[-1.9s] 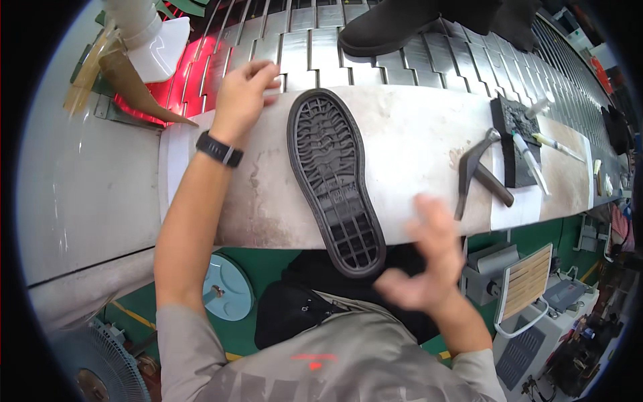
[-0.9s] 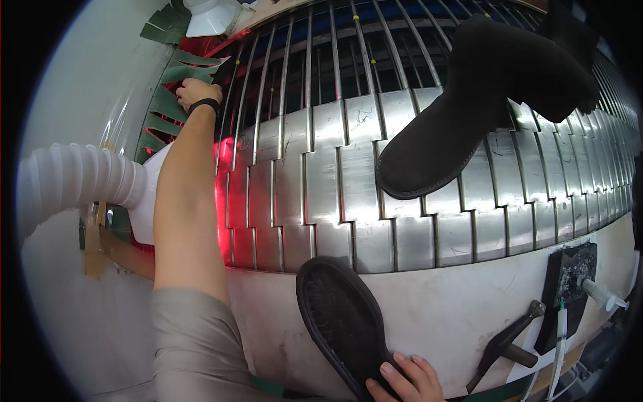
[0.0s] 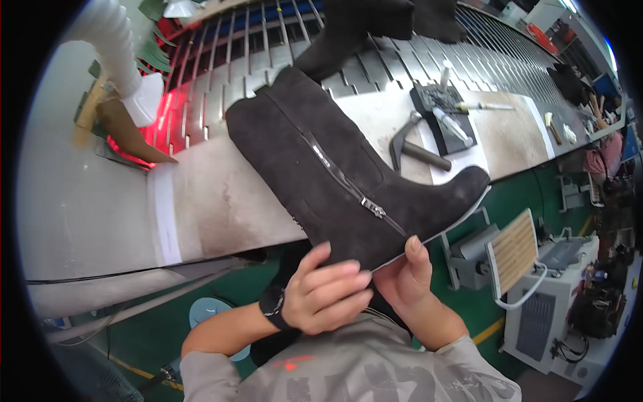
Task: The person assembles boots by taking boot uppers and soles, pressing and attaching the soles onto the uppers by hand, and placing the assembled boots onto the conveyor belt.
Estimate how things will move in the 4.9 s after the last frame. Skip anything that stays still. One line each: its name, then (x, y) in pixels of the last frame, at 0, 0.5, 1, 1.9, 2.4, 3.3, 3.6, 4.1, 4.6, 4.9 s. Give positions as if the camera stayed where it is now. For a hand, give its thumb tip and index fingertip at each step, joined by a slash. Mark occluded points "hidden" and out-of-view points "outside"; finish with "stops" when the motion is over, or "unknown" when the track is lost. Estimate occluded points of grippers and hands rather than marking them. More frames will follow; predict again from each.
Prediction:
black rubber sole: (314, 180) (314, 180) (314, 180) (314, 180) (314, 180) (314, 180) (314, 180) (314, 180) (263, 172) (258, 174)
black suede zippered boot upper: (347, 191) (339, 241) (306, 241) (401, 300) (405, 290) (396, 292) (392, 288) (391, 292) (401, 280) (416, 270)
left hand: (352, 288)/(357, 285) (267, 220)/(295, 201) (136, 199)/(161, 150) (395, 268)/(388, 211) (401, 304)/(411, 256) (376, 305)/(368, 246) (351, 297)/(333, 235) (342, 299)/(328, 240) (235, 129)/(227, 113) (220, 116)/(240, 111)
right hand: (419, 235)/(382, 201) (402, 322)/(392, 262) (412, 296)/(369, 243) (392, 263)/(375, 260) (384, 265)/(389, 243) (397, 249)/(376, 252) (401, 249)/(388, 252) (413, 254)/(402, 259) (387, 289)/(402, 261) (413, 278)/(414, 251)

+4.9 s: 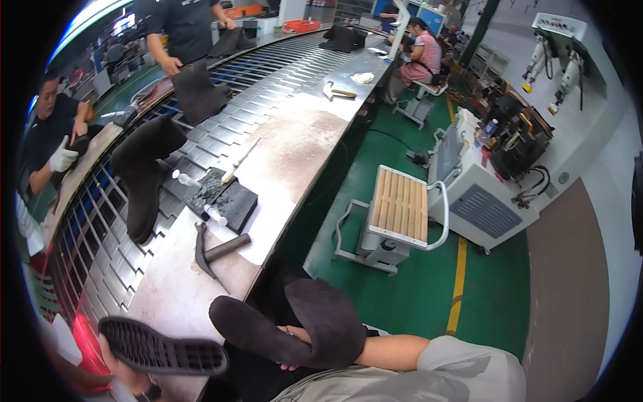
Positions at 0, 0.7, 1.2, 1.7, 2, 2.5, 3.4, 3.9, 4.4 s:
black rubber sole: (161, 349) (236, 377) (213, 381) (200, 376) (197, 376) (199, 373) (203, 375) (218, 387) (196, 381)
black suede zippered boot upper: (296, 327) (291, 329) (288, 338) (301, 377) (293, 382) (290, 385) (286, 387) (296, 387) (293, 395)
left hand: (107, 329)/(113, 316) (162, 363)/(200, 342) (149, 385)/(158, 343) outside/(174, 338) outside/(176, 347) outside/(178, 347) outside/(181, 350) outside/(184, 359) outside/(163, 340)
right hand: (298, 335)/(283, 316) (280, 328)/(266, 330) (280, 326)/(264, 334) (269, 355)/(262, 361) (264, 357)/(257, 363) (260, 361)/(255, 367) (258, 364)/(255, 374) (264, 371)/(264, 380) (260, 372)/(269, 383)

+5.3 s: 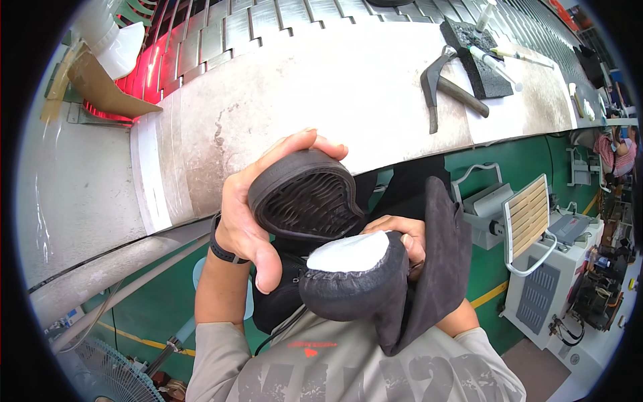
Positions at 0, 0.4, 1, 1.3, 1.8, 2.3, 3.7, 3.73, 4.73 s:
black rubber sole: (308, 199) (312, 203) (321, 211) (321, 212) (323, 215) (332, 201) (334, 193) (335, 196) (383, 46)
black suede zippered boot upper: (392, 286) (391, 272) (378, 278) (378, 279) (378, 278) (390, 265) (370, 266) (370, 266) (312, 87)
right hand: (403, 232)/(369, 235) (399, 223)/(370, 232) (397, 227)/(370, 231) (395, 228)/(369, 232) (391, 229)/(365, 229) (384, 229)/(362, 227) (380, 235)/(362, 226) (379, 236)/(362, 227) (320, 163)/(375, 108)

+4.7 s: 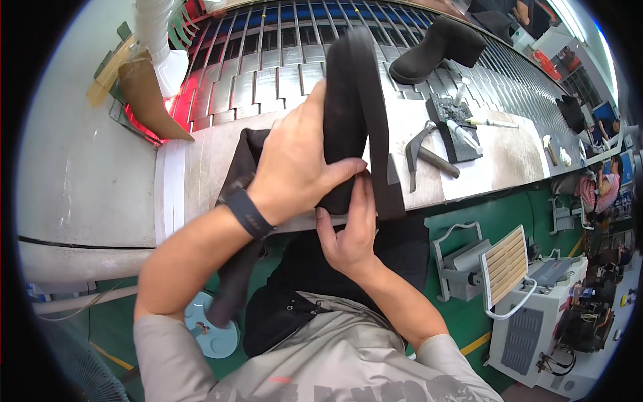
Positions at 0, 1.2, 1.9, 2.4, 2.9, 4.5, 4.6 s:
black rubber sole: (378, 126) (369, 112) (351, 114) (347, 107) (348, 93) (343, 177) (343, 177)
black suede zippered boot upper: (327, 151) (312, 148) (305, 154) (303, 150) (300, 153) (282, 189) (279, 185)
left hand: (352, 158)/(324, 80) (353, 148)/(317, 87) (337, 143)/(300, 79) (332, 146)/(302, 79) (336, 139)/(302, 77) (307, 227)/(324, 196) (306, 231)/(325, 199)
right hand: (323, 209)/(368, 170) (352, 81)/(364, 47) (339, 107)/(353, 73) (338, 114)/(350, 79) (337, 121)/(355, 81) (372, 260)/(366, 237) (371, 262)/(367, 238)

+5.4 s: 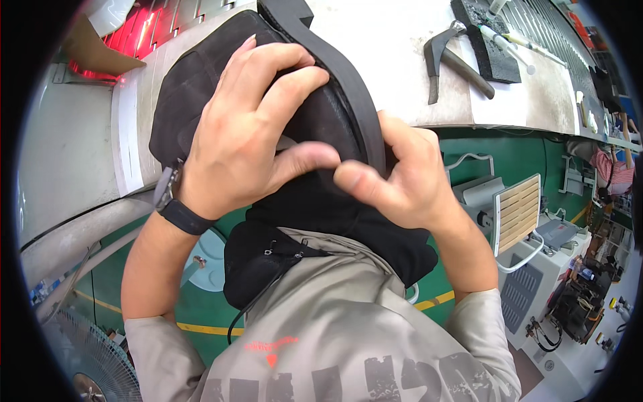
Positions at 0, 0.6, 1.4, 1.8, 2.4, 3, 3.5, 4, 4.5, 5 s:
black rubber sole: (348, 82) (356, 85) (362, 77) (356, 68) (354, 62) (351, 63) (338, 60) (334, 49) (329, 48) (326, 41)
black suede zippered boot upper: (256, 100) (271, 105) (272, 101) (271, 93) (269, 86) (266, 86) (252, 93) (250, 87) (247, 86) (248, 77)
left hand: (329, 150)/(318, 68) (321, 175)/(328, 64) (325, 155)/(334, 67) (333, 152)/(338, 66) (341, 161)/(351, 96) (335, 159)/(346, 92) (331, 149)/(319, 78) (316, 144)/(325, 61) (320, 137)/(308, 61) (323, 136)/(315, 63)
right hand: (340, 162)/(365, 146) (334, 207)/(354, 145) (357, 195)/(397, 153) (340, 173)/(354, 76) (346, 167)/(345, 92) (346, 179)/(348, 90) (354, 173)/(363, 67) (337, 158)/(358, 60) (327, 138)/(357, 49) (328, 133)/(340, 42)

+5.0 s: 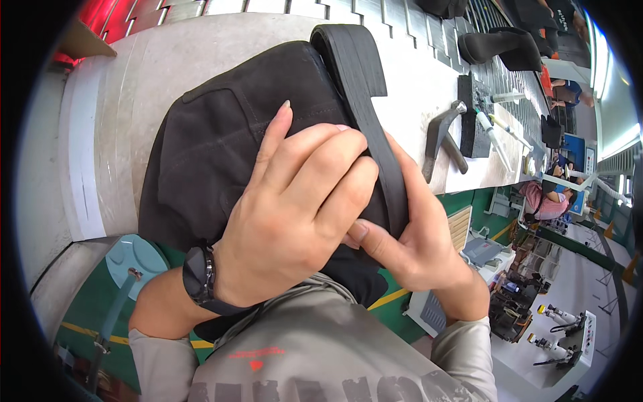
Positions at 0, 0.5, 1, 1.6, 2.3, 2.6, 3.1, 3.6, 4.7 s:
black rubber sole: (370, 123) (375, 136) (490, 130) (468, 139) (500, 120) (522, 137) (549, 200) (517, 310) (442, 337)
black suede zippered boot upper: (263, 131) (297, 140) (386, 146) (387, 122) (417, 116) (474, 143) (531, 204) (490, 336) (372, 374)
left hand: (337, 215)/(365, 158) (277, 154)/(258, 41) (406, 88)/outside (484, 167)/(549, 47) (449, 90)/outside (454, 130)/outside (433, 253)/(549, 117) (433, 346)/(515, 318) (382, 370)/(389, 356)
right hand: (354, 224)/(381, 127) (355, 234)/(390, 149) (474, 164)/(481, 85) (552, 88)/(551, 71) (568, 80)/(552, 40) (579, 88)/(568, 58) (579, 200)/(579, 132) (502, 351)/(541, 296) (460, 369)/(458, 358)

